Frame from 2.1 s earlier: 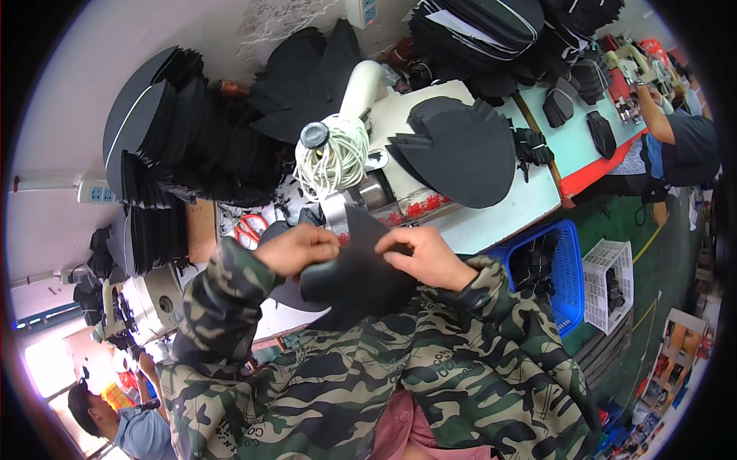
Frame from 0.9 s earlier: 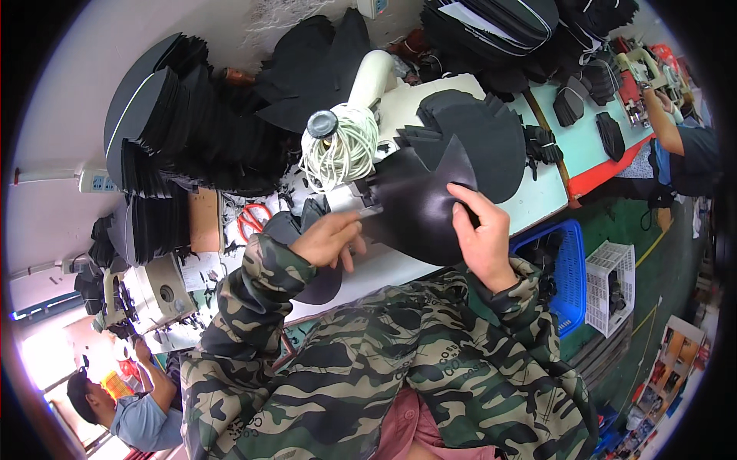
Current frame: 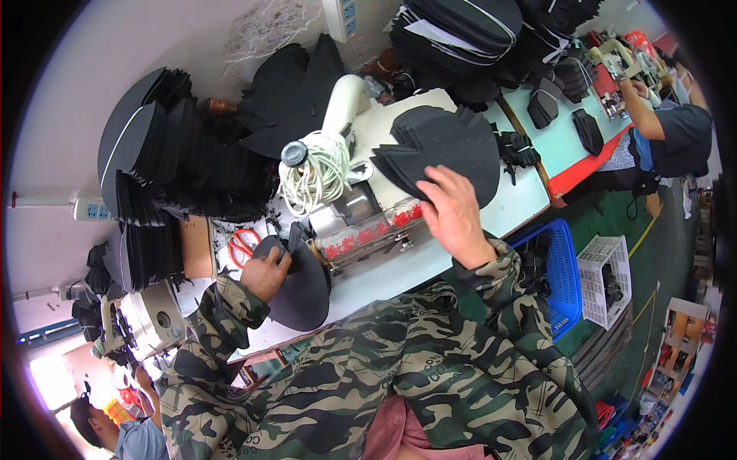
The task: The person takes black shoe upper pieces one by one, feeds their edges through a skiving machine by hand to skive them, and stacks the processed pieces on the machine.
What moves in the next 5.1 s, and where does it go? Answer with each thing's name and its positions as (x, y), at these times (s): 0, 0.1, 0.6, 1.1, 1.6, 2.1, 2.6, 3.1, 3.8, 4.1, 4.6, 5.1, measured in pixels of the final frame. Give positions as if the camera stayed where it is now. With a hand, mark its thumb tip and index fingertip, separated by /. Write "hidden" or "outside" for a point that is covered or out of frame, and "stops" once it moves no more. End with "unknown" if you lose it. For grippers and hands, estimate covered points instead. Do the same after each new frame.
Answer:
black shoe upper piece: (297, 285) (294, 289) (307, 275) (364, 242) (399, 221) (404, 197) (447, 160) stops
black shoe upper piece: hidden hidden hidden (310, 303) (310, 303) (310, 303) (299, 292) (353, 286) (305, 272) (348, 248) (387, 223) (367, 224)
left hand: (282, 272)/(286, 259) (283, 280)/(284, 271) (312, 235)/(316, 246) (339, 216)/(340, 225) (343, 244)/(353, 243) (333, 215)/(335, 226) (286, 284)/(284, 276) (334, 264)/(332, 267) (314, 236)/(314, 251) (339, 226)/(336, 232) (337, 234)/(344, 240) (335, 219)/(335, 234)
right hand: (425, 207)/(420, 189) (405, 234)/(397, 219) (342, 277)/(330, 256) (377, 253)/(366, 236) (432, 225)/(424, 210) (425, 207)/(417, 187) (417, 235)/(409, 222) (379, 257)/(372, 247) (331, 283)/(316, 263) (361, 258)/(349, 245) (414, 225)/(408, 204) (395, 215)/(383, 199)

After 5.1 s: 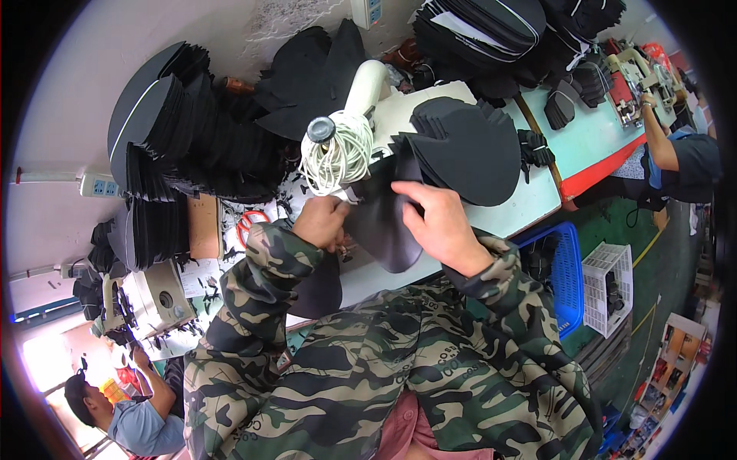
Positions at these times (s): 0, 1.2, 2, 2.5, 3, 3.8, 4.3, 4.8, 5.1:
black shoe upper piece: (386, 209) (474, 154) (474, 154) (474, 154) hidden hidden hidden hidden hidden
black shoe upper piece: (319, 290) (370, 260) (384, 237) (390, 211) (473, 143) (478, 151) stops
black shoe upper piece: hidden (317, 280) (317, 280) (317, 280) (307, 268) (367, 271) (320, 252) (420, 219) (395, 209)
left hand: (351, 203)/(350, 218) (341, 247)/(340, 253) (366, 220)/(367, 223) (347, 201)/(348, 212) (288, 252)/(288, 234) (345, 272)/(344, 268) (327, 209)/(327, 221) (356, 221)/(362, 225) (345, 204)/(346, 215)
right hand: (415, 202)/(403, 185) (391, 258)/(381, 240) (401, 234)/(390, 220) (418, 204)/(415, 184) (471, 191)/(465, 171) (403, 285)/(389, 275) (345, 262)/(334, 235) (444, 217)/(434, 205) (415, 210)/(410, 191)

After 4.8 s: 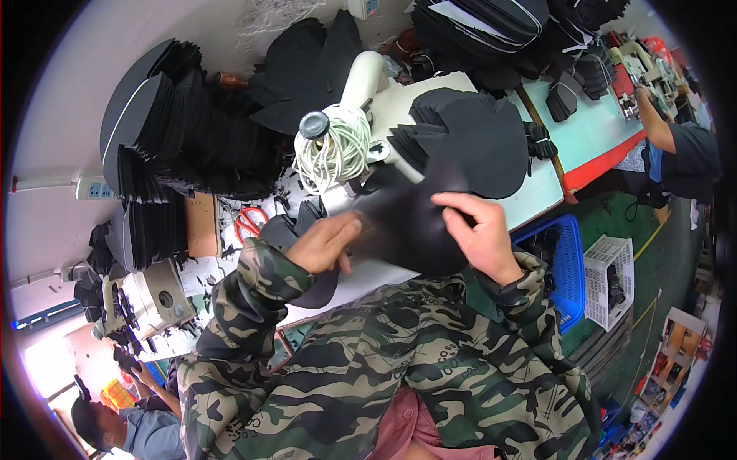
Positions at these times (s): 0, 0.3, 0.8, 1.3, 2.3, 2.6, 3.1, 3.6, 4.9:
black shoe upper piece: (420, 221) (394, 209) (497, 118) (480, 133) (479, 143) (479, 143) (479, 143) (479, 143) hidden
black shoe upper piece: (313, 282) (313, 282) (313, 282) (300, 270) (310, 252) (375, 232) (393, 210) (390, 198) (491, 145)
black shoe upper piece: hidden hidden hidden hidden (314, 286) (314, 286) (314, 286) (314, 286) (325, 262)
left hand: (355, 218)/(361, 222) (343, 201)/(345, 212) (287, 251)/(292, 225) (292, 246)/(295, 234) (321, 203)/(323, 216) (357, 208)/(357, 214) (348, 202)/(348, 217) (353, 196)/(351, 210) (330, 220)/(330, 235)
right hand: (446, 213)/(435, 201) (416, 207)/(410, 187) (505, 170)/(495, 143) (462, 183)/(466, 149) (335, 262)/(321, 237) (396, 230)/(385, 219) (423, 223)/(417, 199) (429, 203)/(417, 183) (359, 263)/(348, 239)

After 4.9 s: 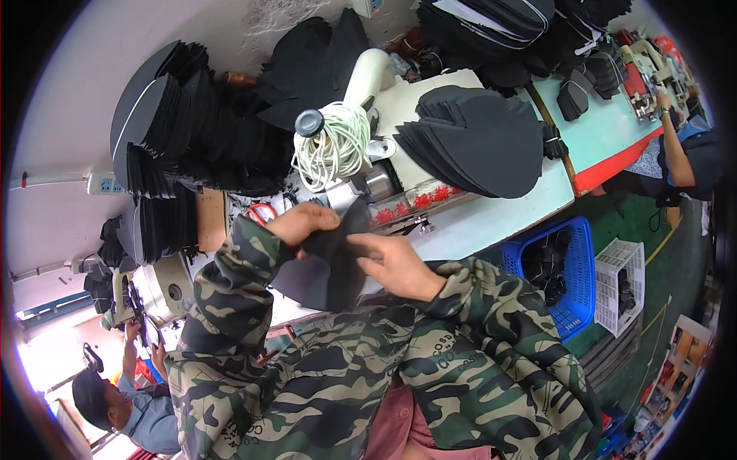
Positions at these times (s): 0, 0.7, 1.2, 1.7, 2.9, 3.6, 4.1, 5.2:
black shoe upper piece: (328, 259) (409, 223) (424, 179) (496, 143) (496, 143) (496, 143) (496, 143) hidden
black shoe upper piece: hidden (323, 279) (323, 279) (312, 261) (385, 233) (426, 203) (442, 176) (497, 143)
black shoe upper piece: hidden hidden hidden hidden (322, 288) (322, 288) (322, 288) (323, 256)
left hand: (336, 217)/(335, 232) (360, 216)/(367, 211) (357, 196)/(358, 210) (292, 244)/(295, 228) (370, 207)/(371, 212) (360, 217)/(363, 227) (346, 206)/(339, 207) (330, 216)/(334, 225)
right hand: (363, 260)/(353, 236) (434, 221)/(423, 208) (444, 193)/(436, 172) (443, 222)/(435, 208) (411, 225)/(399, 211) (451, 211)/(448, 193) (474, 191)/(464, 172) (352, 264)/(340, 242)

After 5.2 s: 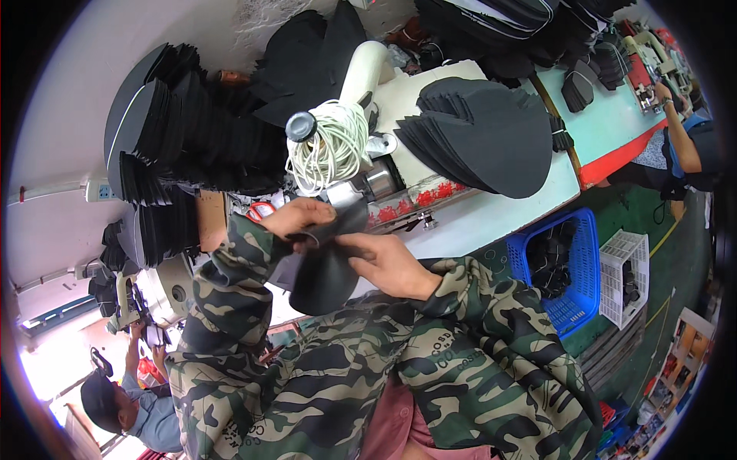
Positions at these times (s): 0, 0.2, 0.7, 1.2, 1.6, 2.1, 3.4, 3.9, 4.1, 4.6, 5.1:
black shoe upper piece: (325, 255) (320, 241) (426, 202) (402, 201) (524, 141) (516, 142) (516, 142) (516, 142) (516, 142) hidden hidden
black shoe upper piece: hidden hidden (327, 265) (327, 265) (327, 265) (321, 261) (427, 221) (434, 181) (560, 132) (515, 131) (508, 139)
black shoe upper piece: hidden hidden hidden hidden hidden hidden (322, 272) (322, 272) (322, 272) (320, 257) (359, 267)
left hand: (332, 213)/(336, 222) (323, 198)/(330, 204) (362, 223)/(371, 226) (353, 195)/(353, 205) (305, 214)/(299, 203) (298, 245)/(301, 232) (363, 217)/(373, 215) (356, 196)/(357, 209) (303, 226)/(303, 212) (289, 244)/(288, 241) (346, 234)/(344, 243)
right hand: (354, 262)/(342, 240) (356, 247)/(344, 225) (456, 204)/(448, 188) (441, 196)/(430, 179) (568, 161)/(575, 123) (448, 226)/(443, 208) (454, 212)/(444, 197) (462, 190)/(453, 167) (568, 182)/(556, 149) (481, 187)/(480, 158) (393, 258)/(380, 240)

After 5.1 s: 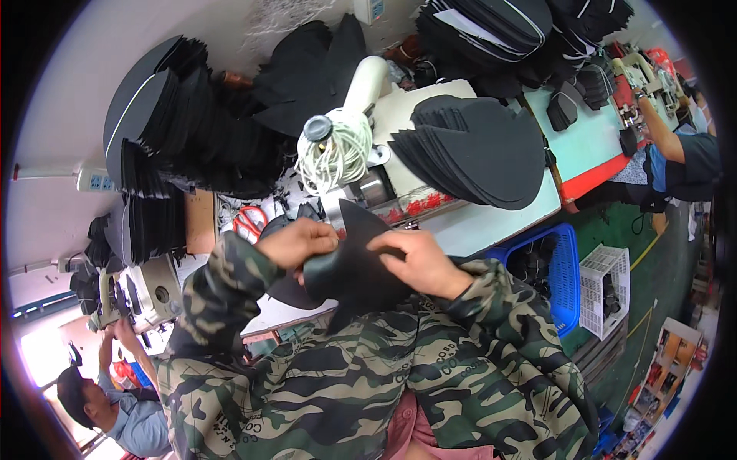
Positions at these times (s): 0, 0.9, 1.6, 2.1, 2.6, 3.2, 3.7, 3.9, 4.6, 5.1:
black shoe upper piece: (357, 267) (408, 223) (505, 144) (494, 155) (494, 155) (494, 155) (494, 155) hidden hidden hidden
black shoe upper piece: (290, 287) (290, 287) (290, 287) (319, 281) (313, 268) (405, 242) (407, 197) (507, 148) (493, 153) (493, 153)
left hand: (336, 241)/(334, 249) (349, 227)/(358, 228) (282, 243)/(278, 226) (304, 273)/(307, 268) (323, 216)/(323, 230) (353, 227)/(361, 219) (347, 201)/(345, 215) (310, 214)/(306, 213) (287, 243)/(288, 238) (287, 245)/(287, 242)
right hand: (381, 265)/(369, 247) (443, 222)/(435, 207) (539, 185)/(530, 157) (398, 283)/(386, 271) (339, 278)/(328, 249) (433, 230)/(421, 218) (429, 195)/(421, 177) (533, 176)/(524, 147) (462, 205)/(471, 170) (398, 260)/(394, 239)

